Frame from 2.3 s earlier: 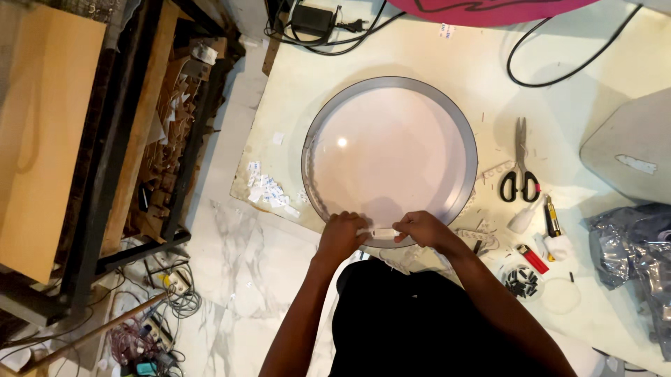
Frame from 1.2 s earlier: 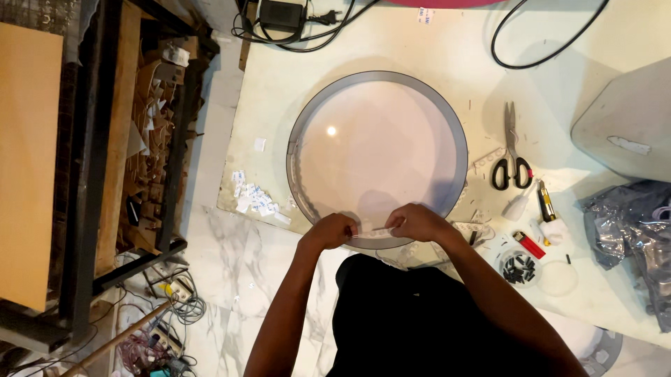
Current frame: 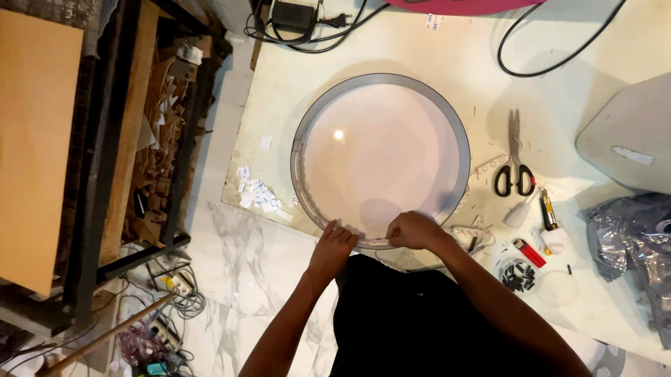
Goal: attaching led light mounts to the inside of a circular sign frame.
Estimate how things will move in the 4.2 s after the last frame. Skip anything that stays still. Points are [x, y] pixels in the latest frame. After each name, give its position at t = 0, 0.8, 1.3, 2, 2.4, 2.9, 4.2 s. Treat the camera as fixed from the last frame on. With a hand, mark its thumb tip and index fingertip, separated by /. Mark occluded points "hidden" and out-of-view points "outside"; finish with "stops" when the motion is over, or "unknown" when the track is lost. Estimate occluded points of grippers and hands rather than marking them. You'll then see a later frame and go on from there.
right hand: [391, 242]/[388, 239] [382, 242]/[380, 240] [376, 243]/[373, 244] [376, 244]/[371, 239] [377, 247]/[372, 241] [378, 246]/[373, 241] [370, 248]/[375, 246]

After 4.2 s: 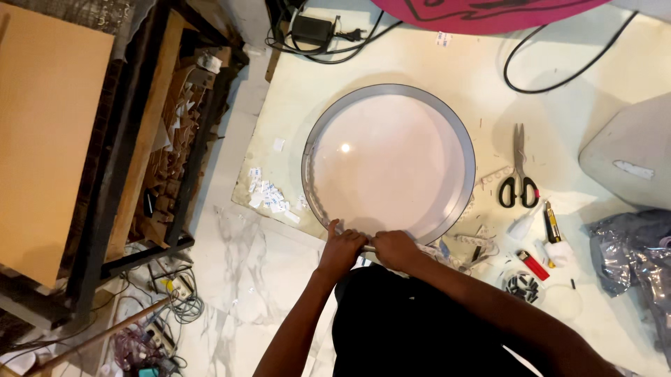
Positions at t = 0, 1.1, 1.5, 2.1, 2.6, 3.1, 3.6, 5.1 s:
string of white LED modules: [370, 248] [404, 250] [403, 241] [377, 249] [380, 248] [388, 245] [385, 249] [390, 240]
left hand: [364, 245]/[363, 244] [377, 257]/[377, 255] [359, 252]/[357, 249] [337, 236]/[333, 226] [364, 240]/[358, 234] [389, 250]/[385, 249] [377, 251]/[375, 248] [374, 244]/[369, 241]
right hand: [375, 250]/[379, 249] [429, 257]/[427, 242] [411, 245]/[414, 239] [387, 254]/[385, 246] [393, 249]/[390, 242] [393, 251]/[391, 243] [393, 251]/[389, 243] [401, 240]/[399, 243]

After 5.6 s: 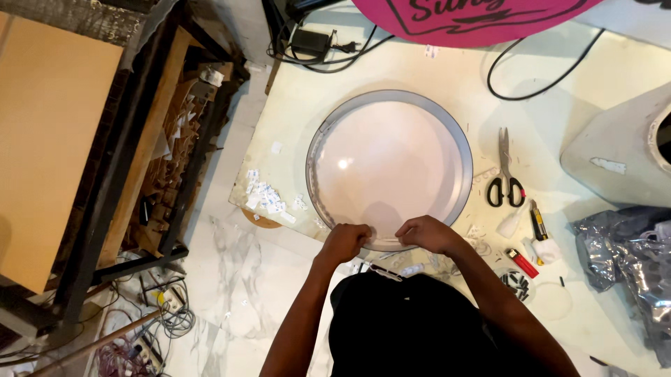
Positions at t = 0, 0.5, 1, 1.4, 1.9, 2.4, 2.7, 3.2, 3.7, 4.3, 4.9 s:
string of white LED modules: [385, 242] [386, 243] [381, 245] [379, 243] [383, 243] [389, 242] [404, 234] [394, 241] [382, 244] [379, 241] [375, 245]
left hand: [364, 239]/[368, 238] [371, 253]/[370, 251] [369, 252]/[365, 238] [368, 248]/[367, 246] [370, 251]/[373, 247] [369, 247]/[373, 246] [369, 248]/[373, 246] [370, 249]/[373, 245] [374, 245]/[372, 237] [373, 246]/[369, 241] [369, 249]/[347, 226]
right hand: [400, 240]/[398, 237] [398, 237]/[394, 232] [396, 239]/[395, 238] [395, 245]/[391, 243] [394, 242]/[389, 241] [420, 245]/[425, 240] [437, 229]/[435, 218] [408, 241]/[405, 237] [392, 245]/[390, 246] [390, 238]/[385, 241] [388, 244]/[385, 245]

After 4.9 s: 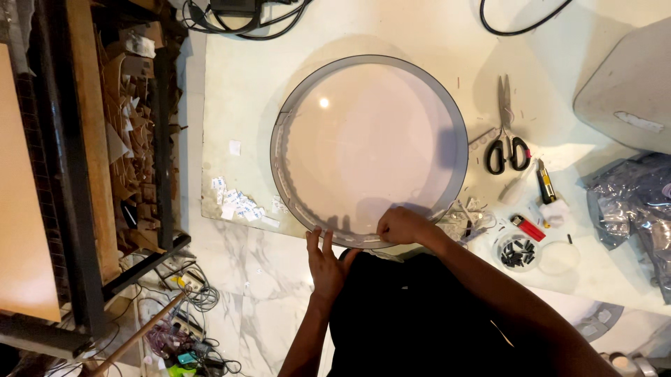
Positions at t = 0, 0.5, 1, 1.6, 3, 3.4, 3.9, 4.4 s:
circular metal sign frame: [369, 152] [369, 152] [369, 152] [369, 152] [366, 161] [358, 164] stops
string of white LED modules: [365, 239] [366, 239] [374, 239] [374, 241] [396, 239] [369, 249] [366, 241] [371, 232]
left hand: [359, 247]/[330, 230] [363, 244]/[355, 226] [365, 246]/[371, 235] [367, 244]/[372, 239] [324, 237]/[327, 242] [300, 229]/[295, 224] [315, 239]/[306, 227] [378, 264]/[368, 254]
right hand: [379, 236]/[376, 235] [376, 236]/[374, 235] [385, 238]/[377, 236] [378, 242]/[379, 237] [406, 239]/[403, 228] [384, 256]/[376, 242] [381, 245]/[378, 235] [387, 242]/[389, 233]

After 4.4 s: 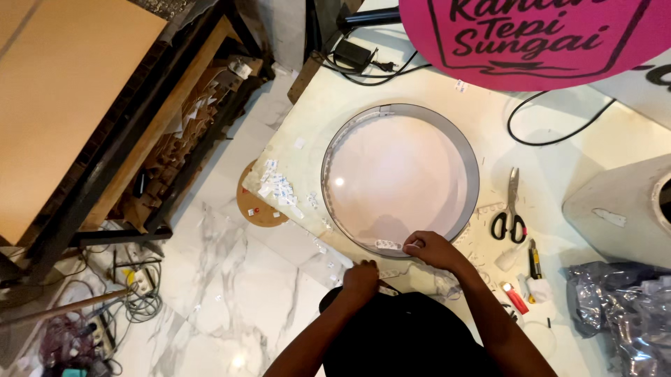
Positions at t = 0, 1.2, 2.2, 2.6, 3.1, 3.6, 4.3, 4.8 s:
left hand: [379, 282]/[372, 272] [420, 292]/[428, 264] [367, 246]/[366, 244] [366, 244]/[370, 243] [368, 241]/[370, 241] [384, 244]/[384, 243] [315, 227]/[315, 223] [329, 227]/[320, 208]
right hand: [404, 248]/[406, 246] [399, 237]/[399, 233] [420, 257]/[426, 248] [454, 241]/[463, 230] [389, 244]/[389, 242] [387, 240]/[387, 234] [395, 245]/[392, 245] [393, 240]/[389, 247]

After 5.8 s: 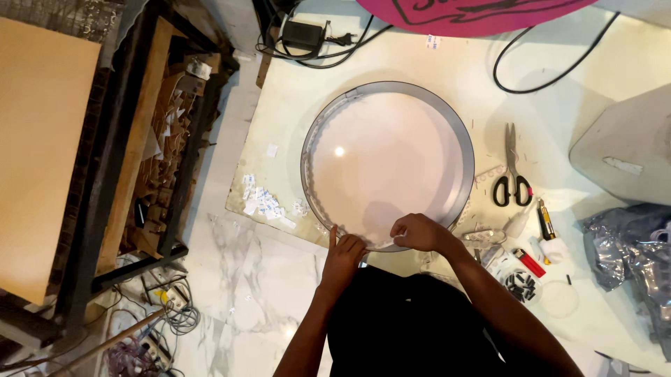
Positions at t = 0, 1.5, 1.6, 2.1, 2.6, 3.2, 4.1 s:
left hand: [368, 251]/[365, 247] [370, 249]/[364, 239] [373, 247]/[372, 233] [371, 245]/[374, 237] [371, 247]/[372, 239] [370, 247]/[372, 240] [369, 247]/[368, 246]
right hand: [394, 243]/[394, 236] [388, 244]/[382, 244] [388, 245]/[381, 244] [387, 245]/[381, 241] [387, 245]/[382, 242] [383, 254]/[381, 244] [382, 253]/[381, 247]

